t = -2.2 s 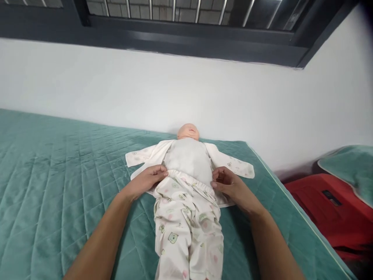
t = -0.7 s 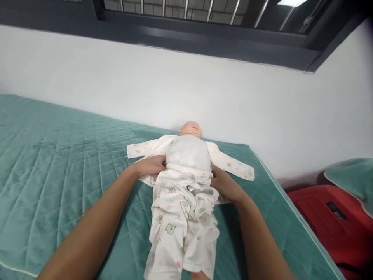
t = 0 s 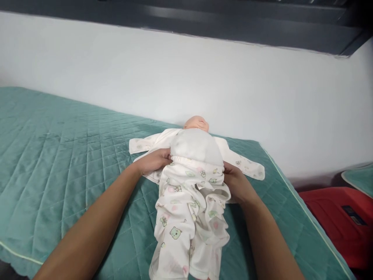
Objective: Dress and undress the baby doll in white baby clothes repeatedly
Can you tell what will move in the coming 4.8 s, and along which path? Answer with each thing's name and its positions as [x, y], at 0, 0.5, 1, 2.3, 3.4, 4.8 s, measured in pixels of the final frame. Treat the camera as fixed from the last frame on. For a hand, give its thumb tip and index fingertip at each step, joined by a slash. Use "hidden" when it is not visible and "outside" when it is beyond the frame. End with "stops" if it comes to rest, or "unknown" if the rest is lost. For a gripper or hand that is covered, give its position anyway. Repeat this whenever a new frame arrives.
white printed baby pants: [191, 213] [190, 213] [191, 213] [189, 213] [190, 210] [189, 202]
left hand: [175, 166]/[181, 163] [175, 167]/[182, 163] [172, 165]/[175, 168] [171, 159]/[169, 158] [184, 153]/[178, 156] [173, 159]/[174, 157]
right hand: [211, 173]/[205, 165] [209, 174]/[203, 162] [209, 174]/[205, 160] [217, 173]/[215, 167] [209, 166]/[213, 171] [216, 162]/[215, 165]

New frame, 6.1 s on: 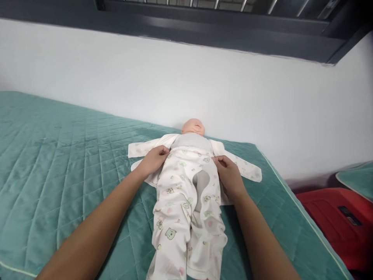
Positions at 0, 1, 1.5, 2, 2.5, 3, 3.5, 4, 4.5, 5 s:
left hand: [171, 154]/[170, 157] [170, 166]/[174, 163] [167, 165]/[170, 164] [164, 160]/[167, 159] [174, 161]/[181, 161] [182, 158]/[183, 153] [183, 163]/[185, 156] [182, 161]/[185, 155] [183, 161]/[185, 156] [173, 157]/[176, 153]
right hand: [212, 158]/[212, 163] [212, 174]/[213, 172] [214, 173]/[215, 172] [212, 168]/[210, 163] [208, 166]/[204, 160] [208, 165]/[204, 160] [206, 167]/[202, 159] [207, 167]/[203, 163] [212, 166]/[205, 162] [215, 164]/[211, 157]

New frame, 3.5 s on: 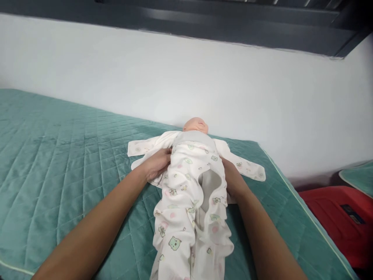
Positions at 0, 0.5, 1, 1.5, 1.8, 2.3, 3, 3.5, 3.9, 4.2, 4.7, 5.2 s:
white printed baby pants: [192, 206] [191, 207] [191, 207] [191, 206] [191, 207] [191, 208] [191, 210] [191, 209] [190, 197] [192, 197] stops
left hand: [185, 161]/[187, 154] [184, 159]/[187, 152] [185, 158]/[187, 154] [174, 154]/[178, 151] [173, 145]/[175, 145] [183, 150]/[183, 149] [188, 155]/[189, 150] [186, 150]/[182, 152] [183, 136]/[179, 138] [184, 137]/[183, 136] [186, 140]/[180, 144] [183, 135]/[178, 140]
right hand: [208, 165]/[204, 157] [210, 165]/[205, 161] [215, 164]/[207, 159] [217, 162]/[213, 155] [217, 161]/[215, 155] [216, 154]/[215, 153] [211, 157]/[212, 155] [209, 157]/[212, 164] [204, 140]/[206, 147] [205, 140]/[208, 146] [207, 143]/[206, 150] [207, 138]/[210, 147]

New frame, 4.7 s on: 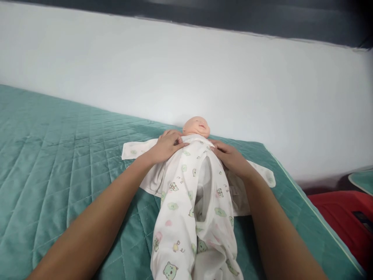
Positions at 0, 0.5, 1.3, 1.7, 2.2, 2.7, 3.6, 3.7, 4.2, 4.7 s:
white printed baby pants: [194, 208] [195, 206] [195, 203] [196, 204] [190, 211] [189, 208] [189, 206] [189, 204] [191, 224] [190, 208]
left hand: [188, 143]/[181, 147] [184, 137]/[178, 142] [183, 139]/[193, 136] [183, 142]/[193, 137] [161, 170]/[169, 158] outside outside outside outside [149, 221]/[159, 203]
right hand: [211, 146]/[209, 154] [211, 140]/[214, 150] [207, 140]/[203, 140] [209, 142]/[202, 140] [228, 187]/[227, 168] outside outside outside outside [244, 276]/[225, 249]

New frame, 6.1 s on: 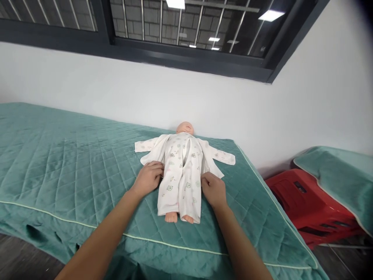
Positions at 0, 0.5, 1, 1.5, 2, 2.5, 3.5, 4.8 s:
white printed baby shirt: [184, 154] [184, 155] [184, 151] [185, 144] [185, 146] [185, 150] [185, 152] [184, 155]
left hand: [157, 173]/[164, 177] [151, 157]/[149, 153] [150, 153]/[148, 154] [176, 139]/[175, 145] [178, 125]/[178, 129] [182, 127]/[182, 130] [186, 130]/[187, 131] [186, 132]/[187, 132]
right hand: [205, 178]/[200, 182] [216, 164]/[220, 166] [219, 150]/[217, 151] [201, 137]/[201, 143] [192, 133]/[194, 137] [194, 132]/[192, 135] [192, 131]/[190, 132] [189, 132]/[188, 132]

